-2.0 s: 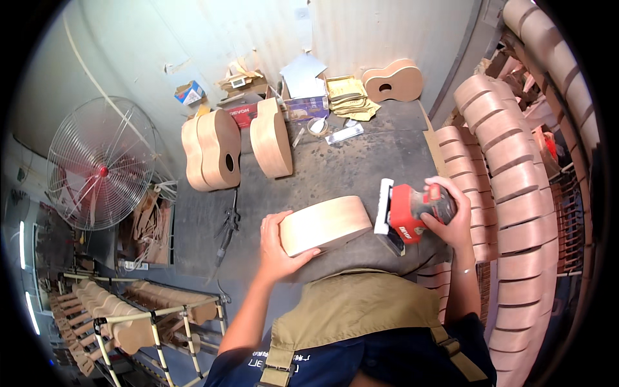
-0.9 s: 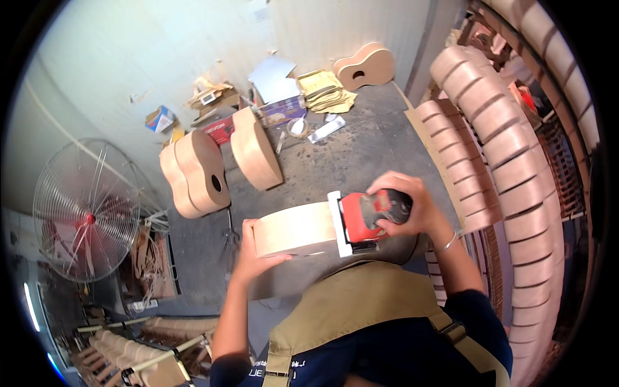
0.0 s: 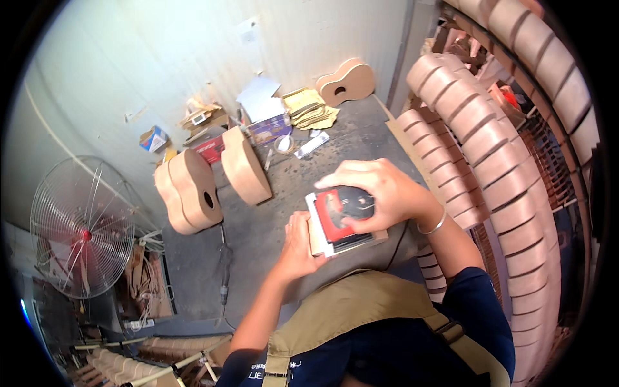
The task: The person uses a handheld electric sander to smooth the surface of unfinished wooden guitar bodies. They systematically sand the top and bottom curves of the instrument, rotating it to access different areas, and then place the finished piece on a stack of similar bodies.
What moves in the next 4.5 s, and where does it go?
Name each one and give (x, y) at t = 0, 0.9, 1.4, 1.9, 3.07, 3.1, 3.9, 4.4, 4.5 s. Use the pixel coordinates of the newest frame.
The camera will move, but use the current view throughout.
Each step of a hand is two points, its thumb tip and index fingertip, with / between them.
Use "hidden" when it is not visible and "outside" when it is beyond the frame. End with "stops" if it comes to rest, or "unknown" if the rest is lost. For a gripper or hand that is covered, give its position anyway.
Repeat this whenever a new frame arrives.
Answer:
unfinished wooden guitar body: (319, 239) (324, 234) (333, 226) (346, 224) (338, 241) (340, 240) (328, 245) (309, 252) (312, 248)
red and black electric sander: (340, 214) (360, 210) (397, 211) (431, 236) (373, 227) stops
left hand: (328, 252)/(309, 215) (324, 254)/(305, 224) (316, 255)/(297, 221) (323, 254)/(305, 228) (336, 258)/(325, 222) (336, 258)/(326, 222) (315, 267)/(292, 237) (284, 277)/(258, 252) (292, 274)/(265, 247)
right hand: (349, 220)/(329, 188) (362, 215)/(345, 186) (404, 211)/(401, 183) (434, 239)/(442, 211) (375, 234)/(370, 209) (376, 234)/(370, 210) (380, 236)/(369, 213) (381, 243)/(381, 218) (380, 240)/(378, 214)

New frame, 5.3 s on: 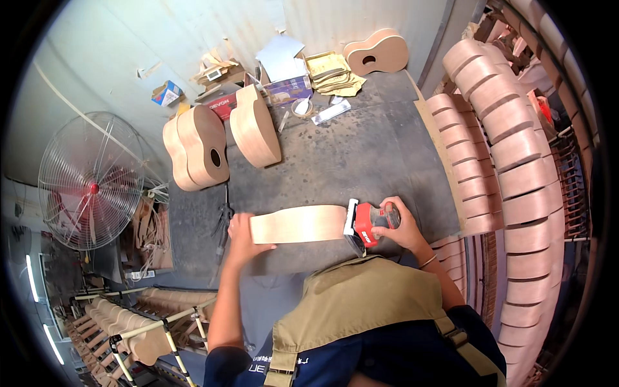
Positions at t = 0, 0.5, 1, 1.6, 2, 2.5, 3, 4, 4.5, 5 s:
unfinished wooden guitar body: (298, 224) (324, 198) (348, 201) (350, 202) (353, 199) (351, 207) (348, 207) (348, 213) (355, 197) (353, 200)
red and black electric sander: (370, 223) (420, 230) (416, 210) (362, 171) (366, 166) (363, 174) (359, 173) (360, 175) (382, 144) (374, 155)
left hand: (276, 247)/(256, 215) (315, 174)/(287, 139) (337, 234)/(318, 199) (352, 233)/(356, 206) (350, 232)/(358, 207) (349, 230)/(355, 206) (348, 232)/(348, 211) (356, 237)/(341, 205) (359, 238)/(342, 203) (356, 242)/(350, 217)
right hand: (372, 232)/(383, 207) (417, 242)/(438, 222) (416, 219)/(437, 193) (360, 185)/(362, 145) (364, 182)/(365, 144) (361, 180)/(362, 143) (356, 182)/(359, 144) (356, 183)/(359, 147) (375, 166)/(374, 126) (374, 155)/(369, 129)

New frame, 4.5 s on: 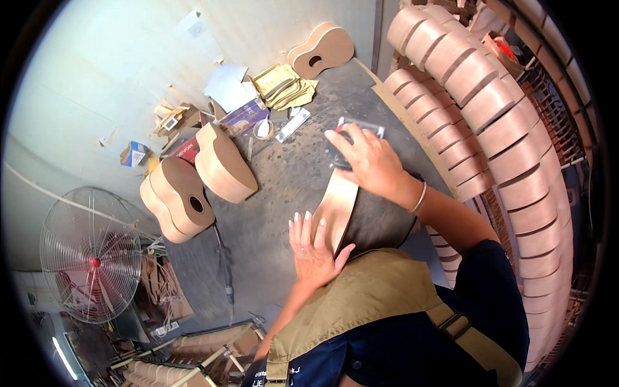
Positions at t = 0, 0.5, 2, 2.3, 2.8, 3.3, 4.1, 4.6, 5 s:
unfinished wooden guitar body: (336, 207) (335, 209) (347, 220) (311, 244) (286, 255) (267, 259) (254, 272) (247, 275) (246, 277)
red and black electric sander: (346, 147) (343, 159) (411, 198) (356, 223) (325, 243) (280, 264) (280, 266) (270, 269) (264, 266)
left hand: (352, 244)/(323, 218) (350, 249)/(337, 228) (349, 239)/(333, 205) (313, 264)/(297, 230) (283, 278)/(266, 246) (281, 277)/(263, 246) (263, 287)/(235, 265) (259, 290)/(226, 270) (259, 292)/(225, 270)
right hand: (346, 170)/(332, 132) (343, 159)/(331, 134) (416, 210)/(408, 167) (370, 232)/(342, 203) (342, 250)/(312, 226) (292, 275)/(262, 246) (293, 270)/(268, 254) (280, 273)/(253, 259) (273, 273)/(251, 256)

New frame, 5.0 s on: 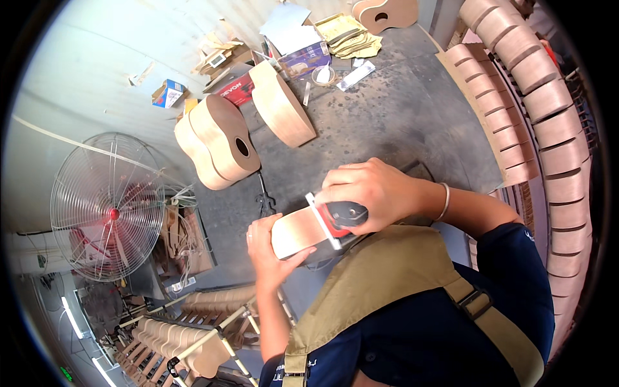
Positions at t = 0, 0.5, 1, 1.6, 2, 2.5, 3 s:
unfinished wooden guitar body: (304, 230) (298, 237) (295, 235) (300, 221) (327, 187) (377, 179) (390, 186)
red and black electric sander: (338, 217) (344, 218) (336, 223) (392, 197) (414, 177) (411, 178) (358, 142)
left hand: (315, 248)/(279, 221) (298, 260)/(259, 237) (299, 258)/(260, 236) (284, 254)/(255, 235) (289, 213)/(286, 208) (356, 209)/(354, 212) (365, 216)/(365, 216)
right hand: (345, 227)/(326, 204) (353, 226)/(332, 206) (350, 230)/(324, 209) (394, 196)/(398, 171) (419, 186)/(434, 149) (412, 184)/(419, 151) (351, 137)/(351, 116)

